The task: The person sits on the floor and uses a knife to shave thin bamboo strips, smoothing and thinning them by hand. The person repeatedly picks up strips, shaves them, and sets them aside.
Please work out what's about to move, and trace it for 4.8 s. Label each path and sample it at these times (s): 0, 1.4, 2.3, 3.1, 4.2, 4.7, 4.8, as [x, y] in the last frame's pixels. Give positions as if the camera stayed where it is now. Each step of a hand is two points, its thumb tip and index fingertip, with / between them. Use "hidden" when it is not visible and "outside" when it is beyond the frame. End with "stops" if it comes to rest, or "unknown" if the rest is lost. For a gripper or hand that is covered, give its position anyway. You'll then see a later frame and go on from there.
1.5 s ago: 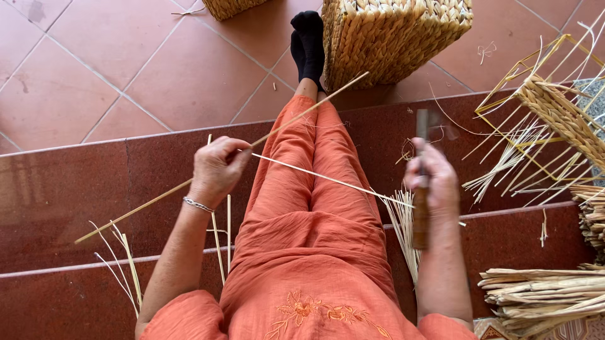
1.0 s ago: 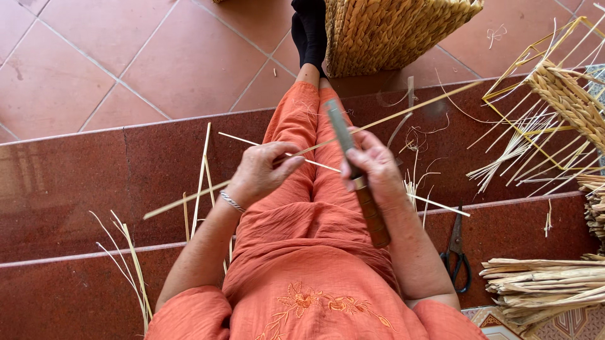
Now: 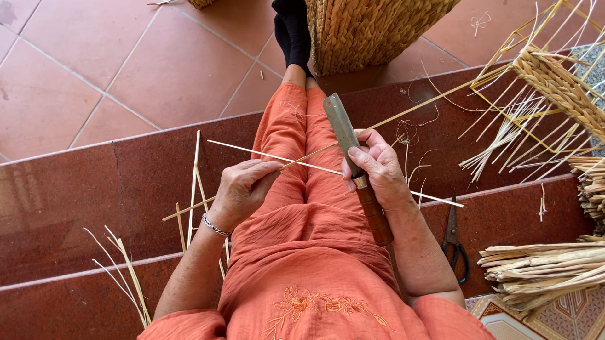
knife with wooden handle: [357, 170] [343, 181] [384, 153] [347, 176] [396, 158] [383, 165] [382, 162]
thin bamboo strip: [336, 144] [307, 169] [262, 187] [254, 195] hidden [169, 128] [178, 136]
left hand: [278, 172]/[280, 163] [294, 186]/[296, 175] [244, 202]/[247, 191] [285, 177]/[285, 170] [116, 107]/[120, 105] [98, 138]/[105, 134] [117, 144]/[123, 140]
right hand: [353, 149]/[348, 137] [337, 159]/[336, 151] [383, 129]/[382, 123] [342, 153]/[337, 147] [399, 135]/[390, 120] [401, 131]/[372, 112] [400, 128]/[375, 106]

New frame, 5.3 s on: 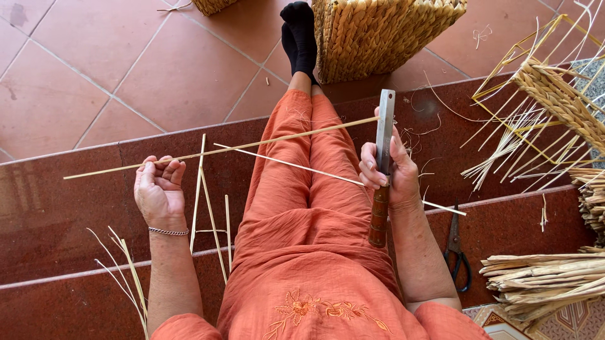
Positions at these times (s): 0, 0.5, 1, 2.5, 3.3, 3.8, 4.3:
knife with wooden handle: [382, 168] [373, 177] [341, 204] [347, 203] [345, 206] [341, 207] [345, 200]
thin bamboo strip: [222, 150] [223, 151] [246, 168] [238, 176] [238, 175] [233, 179] [230, 176]
left hand: [143, 152]/[149, 149] [159, 158]/[172, 160] [312, 162]/[307, 150] [315, 177]/[313, 174] [318, 181]/[318, 177] [317, 186]/[316, 180] [309, 185]/[306, 174]
right hand: [399, 136]/[379, 109] [383, 149]/[364, 123] [355, 176]/[335, 193] [366, 186]/[325, 173] [363, 193]/[324, 177] [359, 198]/[325, 180] [359, 192]/[330, 169]

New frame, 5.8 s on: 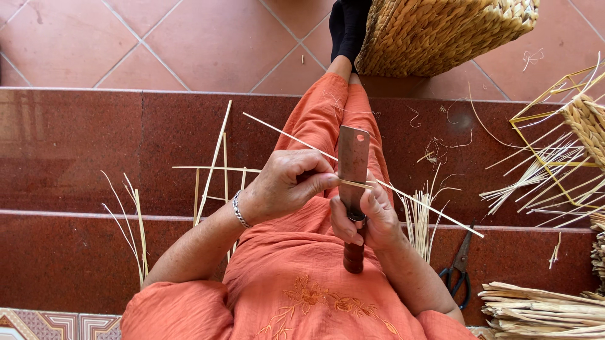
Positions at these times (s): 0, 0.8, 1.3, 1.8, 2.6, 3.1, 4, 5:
knife with wooden handle: [354, 198] [351, 202] hidden hidden [461, 165] [381, 203] [390, 162] [365, 170]
thin bamboo strip: [274, 173] [262, 172] [222, 159] [215, 209] [298, 186] [329, 178] [335, 154] [348, 143]
left hand: [339, 181]/[330, 178] [332, 187]/[322, 184] [273, 316]/[294, 297] [289, 295]/[278, 272] [304, 192]/[285, 184] [327, 181]/[309, 175] [333, 157]/[309, 156] [344, 143]/[324, 148]
right hand: [375, 194]/[338, 170] [373, 198]/[330, 180] outside/[363, 335] unknown

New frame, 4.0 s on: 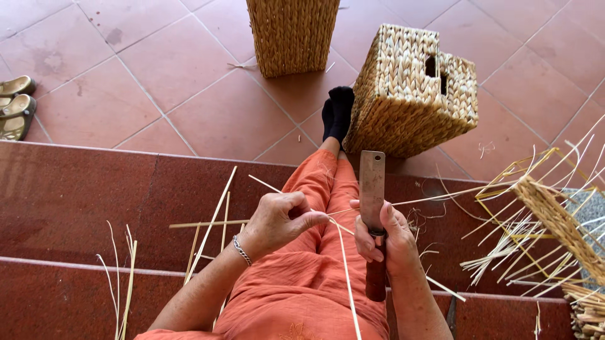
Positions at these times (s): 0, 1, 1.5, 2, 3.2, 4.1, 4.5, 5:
knife with wooden handle: [374, 225] [353, 232] [350, 231] [354, 221] [350, 214] [355, 200] [349, 203] [354, 200]
thin bamboo strip: [326, 216] [338, 209] [341, 209] [329, 202] [333, 193] [333, 177] [340, 179] [342, 180]
left hand: [324, 219]/[303, 217] [334, 208]/[316, 212] [340, 213]/[323, 215] [323, 203]/[307, 206] [329, 190]/[322, 191] [338, 172]/[320, 177] [345, 175]/[324, 180] [342, 180]/[343, 178]
right hand: [395, 205]/[354, 203] [363, 207]/[333, 203] [361, 206]/[337, 211] [364, 194]/[335, 193] [353, 181]/[327, 183] [359, 160]/[332, 162] [345, 165]/[331, 175] [346, 160]/[331, 168]

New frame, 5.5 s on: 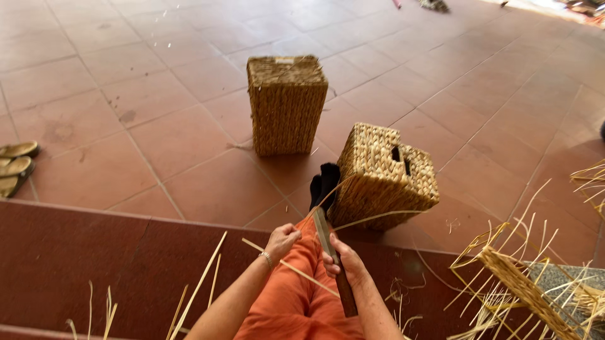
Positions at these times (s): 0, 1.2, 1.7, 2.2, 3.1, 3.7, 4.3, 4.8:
knife with wooden handle: [335, 262] [327, 268] [339, 268] [363, 304] [347, 315] outside [326, 335] [331, 328]
thin bamboo strip: [317, 222] outside outside outside hidden hidden hidden hidden
pale bamboo strip: [331, 291] [331, 291] [331, 291] [331, 291] [377, 267] [403, 253] [399, 266] [387, 266]
left hand: [309, 225]/[309, 230] outside outside [271, 256]/[272, 263] [280, 303]/[282, 299] [291, 320]/[296, 316] [267, 332]/[270, 328] [255, 338]/[259, 333]
right hand: [327, 222]/[311, 227] [325, 244]/[305, 253] [341, 243]/[317, 251] [368, 282]/[342, 282] [341, 301]/[336, 282] [311, 332]/[308, 315] [325, 325]/[323, 310] [329, 317]/[331, 308]

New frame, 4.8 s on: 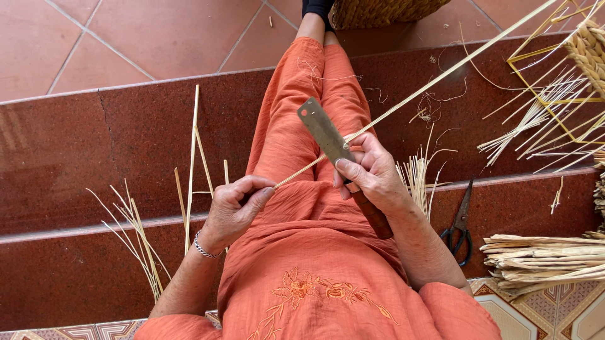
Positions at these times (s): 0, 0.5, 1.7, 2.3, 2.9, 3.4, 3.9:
knife with wooden handle: [345, 170] [364, 153] [344, 158] [376, 141] [348, 161] [333, 169] [350, 160]
pale bamboo strip: [416, 93] [410, 100] [337, 139] [293, 159] [280, 162] [281, 174] [273, 180]
left hand: [269, 191]/[272, 186] [250, 197]/[254, 192] [279, 172]/[279, 168] [234, 189]/[240, 186] [229, 188]/[234, 184] [283, 177]/[285, 172] [274, 182]/[279, 181]
right hand: [342, 161]/[344, 149] [360, 143]/[361, 132] [342, 149]/[344, 139] [376, 128]/[377, 122] [345, 150]/[342, 126] [330, 162]/[327, 150] [349, 150]/[350, 136]

